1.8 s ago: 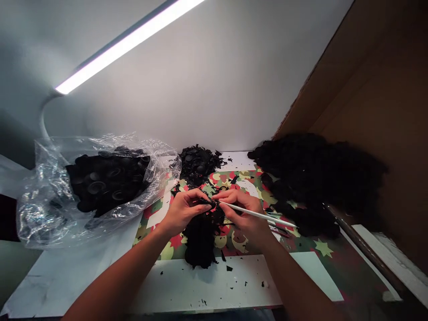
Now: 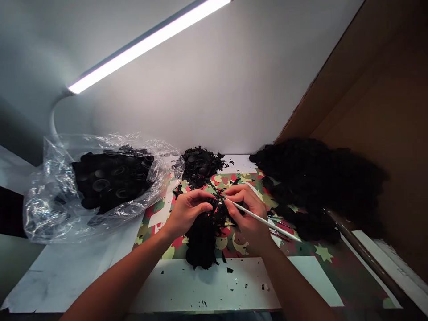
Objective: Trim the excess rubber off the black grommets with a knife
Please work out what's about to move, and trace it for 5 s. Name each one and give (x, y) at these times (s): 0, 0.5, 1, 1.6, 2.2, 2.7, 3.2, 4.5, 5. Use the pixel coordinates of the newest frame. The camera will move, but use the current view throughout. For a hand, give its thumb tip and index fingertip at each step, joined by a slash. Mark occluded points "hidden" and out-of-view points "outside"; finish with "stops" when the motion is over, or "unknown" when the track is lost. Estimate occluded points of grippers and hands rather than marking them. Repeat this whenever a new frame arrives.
white-handled knife: (262, 220) (251, 230) (263, 214) (246, 230) (260, 204) (251, 226) (267, 205) (264, 215) (252, 225)
left hand: (214, 205)/(215, 199) (213, 205)/(212, 203) (215, 207)/(215, 203) (213, 207)/(212, 205) (216, 209)/(212, 199) (213, 207)/(210, 190) (118, 157)/(115, 157) (214, 188)/(206, 196) (219, 198)/(209, 202)
right hand: (228, 200)/(228, 206) (219, 208)/(218, 213) (230, 195)/(230, 202) (217, 209)/(214, 214) (236, 189)/(238, 196) (220, 207)/(219, 211) (238, 186)/(239, 189) (233, 195)/(232, 200) (223, 201)/(224, 206)

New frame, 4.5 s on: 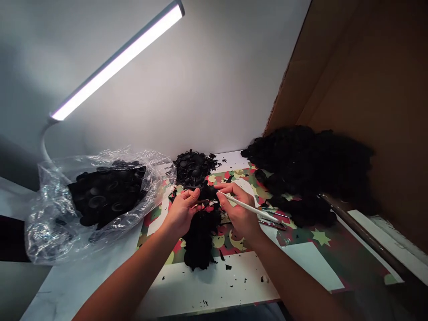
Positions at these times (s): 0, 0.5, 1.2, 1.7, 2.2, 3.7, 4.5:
white-handled knife: (249, 208) (238, 220) (243, 189) (242, 199) (248, 205) (253, 197) (212, 208)
black rubber grommet piece: (207, 193) (199, 194) (198, 197) (201, 197) (199, 193) (198, 196) (200, 199)
left hand: (201, 189)/(196, 198) (205, 198)/(198, 203) (193, 195)/(192, 202) (203, 200)/(198, 190) (202, 197)/(202, 192) (195, 195)/(192, 181) (205, 203)/(206, 193)
right hand: (219, 193)/(219, 198) (210, 201)/(210, 205) (232, 188)/(233, 193) (212, 196)/(216, 203) (213, 195)/(215, 202) (222, 188)/(224, 196) (211, 200)/(204, 203)

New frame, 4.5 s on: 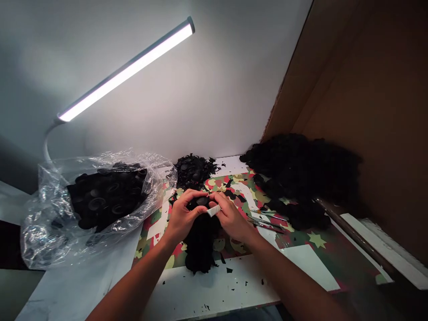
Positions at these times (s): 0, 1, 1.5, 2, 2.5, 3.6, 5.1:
white-handled knife: (214, 210) (219, 230) (210, 227) (212, 233) (221, 257) (229, 196) (223, 237)
black rubber grommet piece: (203, 202) (200, 206) (182, 194) (201, 207) (186, 196) (199, 207) (198, 211)
left hand: (207, 206)/(208, 196) (207, 209)/(205, 206) (182, 187)/(184, 189) (206, 211)/(204, 207) (192, 197)/(190, 193) (197, 208)/(197, 203) (195, 211)/(198, 214)
right hand: (213, 203)/(206, 205) (204, 206)/(213, 216) (210, 204)/(216, 215) (206, 204)/(212, 214) (213, 211)/(218, 226) (205, 204)/(212, 214) (206, 212)/(200, 213)

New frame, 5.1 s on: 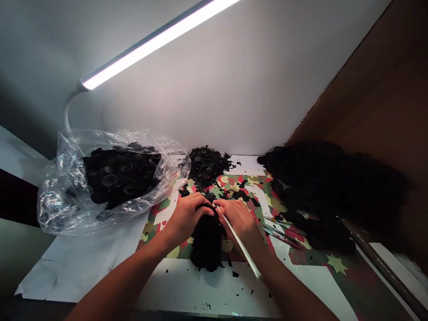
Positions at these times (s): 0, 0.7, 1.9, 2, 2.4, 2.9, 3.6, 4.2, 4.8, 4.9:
white-handled knife: (239, 242) (255, 230) (278, 215) (280, 215) (258, 209) (259, 220) (248, 206) (270, 208) (281, 190) (269, 197)
black rubber grommet piece: (211, 207) (211, 209) (212, 207) (212, 206) (215, 201) (212, 199) (217, 204) (217, 194) (212, 202) (210, 202)
left hand: (209, 207)/(211, 211) (211, 209)/(210, 214) (208, 206)/(208, 205) (208, 205)/(209, 205) (215, 207)/(214, 198) (213, 204)/(210, 196) (215, 208)/(212, 201) (216, 203)/(213, 193) (216, 209)/(214, 201) (215, 208)/(211, 198)
right hand: (222, 211)/(215, 210) (222, 214)/(220, 217) (240, 193)/(241, 202) (241, 194)/(243, 204) (229, 202)/(228, 211) (225, 205)/(223, 212) (238, 192)/(234, 199) (238, 193)/(236, 201) (255, 183)/(260, 191) (246, 188)/(251, 197)

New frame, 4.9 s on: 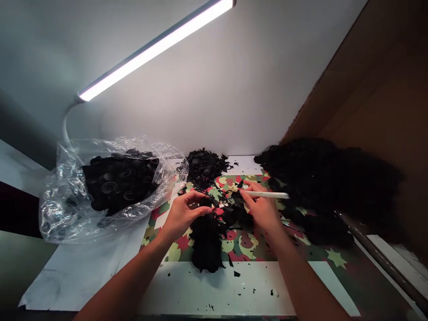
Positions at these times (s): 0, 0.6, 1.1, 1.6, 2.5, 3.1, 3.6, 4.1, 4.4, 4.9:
white-handled knife: (265, 194) (246, 206) (239, 209) (219, 220) (274, 195) (248, 192) (245, 191) (258, 217) (251, 230) (241, 238)
black rubber grommet piece: (208, 202) (209, 205) (212, 205) (210, 208) (212, 210) (212, 205) (213, 204) (211, 204) (209, 206) (208, 206)
left hand: (212, 208)/(209, 199) (215, 213)/(212, 201) (213, 209)/(210, 203) (218, 214)/(217, 212) (216, 215)/(214, 207) (210, 206)/(212, 198) (212, 206)/(212, 202) stops
right hand: (242, 187)/(247, 196) (216, 203)/(219, 214) (219, 200)/(215, 198) (224, 207)/(219, 213) (245, 183)/(237, 196) (219, 200)/(220, 211) (219, 199)/(221, 212) (226, 205)/(224, 204) (220, 212)/(219, 217) (218, 212)/(212, 212)

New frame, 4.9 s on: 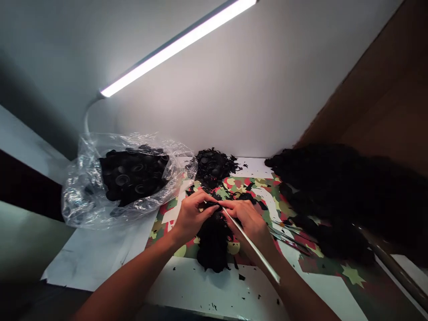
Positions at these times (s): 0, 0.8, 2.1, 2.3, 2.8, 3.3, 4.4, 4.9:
white-handled knife: (250, 243) (294, 201) (273, 222) (272, 222) (240, 211) (233, 218) (247, 199) (265, 196)
left hand: (217, 205)/(218, 205) (142, 151)/(139, 151) (227, 200)/(226, 185) (225, 201)/(227, 188) (229, 208)/(226, 196) (226, 208)/(230, 202) (231, 208)/(226, 195) (231, 208)/(226, 198)
right hand: (227, 213)/(221, 213) (266, 188)/(268, 195) (242, 202)/(239, 205) (241, 203)/(238, 208) (231, 206)/(228, 203) (233, 207)/(235, 211) (236, 195)/(235, 208) (240, 197)/(243, 212)

